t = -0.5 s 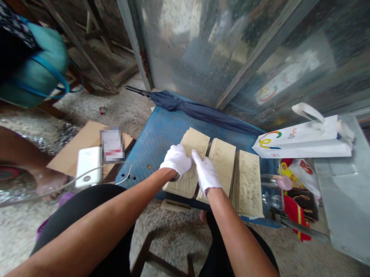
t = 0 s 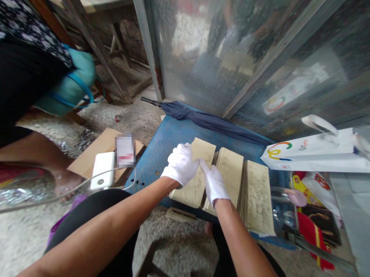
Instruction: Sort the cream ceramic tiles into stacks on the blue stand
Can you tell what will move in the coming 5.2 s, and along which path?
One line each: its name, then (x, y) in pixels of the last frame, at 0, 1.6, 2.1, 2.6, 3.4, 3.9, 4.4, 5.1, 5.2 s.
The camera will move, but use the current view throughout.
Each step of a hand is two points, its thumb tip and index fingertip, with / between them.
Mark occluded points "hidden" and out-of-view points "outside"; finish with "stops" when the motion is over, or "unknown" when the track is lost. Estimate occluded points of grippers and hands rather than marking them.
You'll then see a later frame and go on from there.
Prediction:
cream ceramic tile: (181, 216) (181, 216) (181, 216) (182, 217) hidden hidden (203, 171) (198, 171) (199, 171)
right hand: (202, 159)/(204, 165) (201, 174)/(207, 176) (195, 226)/(203, 218) (194, 223)/(201, 219) unknown

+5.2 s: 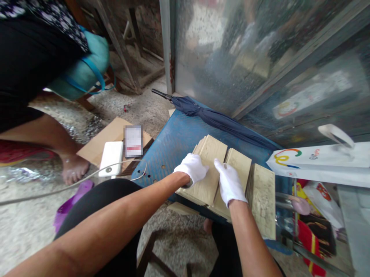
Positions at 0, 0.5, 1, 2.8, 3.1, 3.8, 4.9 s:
cream ceramic tile: (183, 209) (183, 209) (183, 209) (178, 217) (175, 231) (211, 173) (206, 169)
left hand: (208, 167)/(197, 164) (205, 163)/(194, 160) (209, 168)/(199, 162) (197, 155)/(194, 148) (199, 154)/(197, 152) (216, 158)/(211, 168) unknown
right hand: (215, 159)/(215, 167) (213, 161)/(212, 168) (212, 163)/(212, 171) (185, 222)/(186, 222) (189, 226)/(193, 230) (240, 163)/(222, 162) (216, 165)/(213, 169)

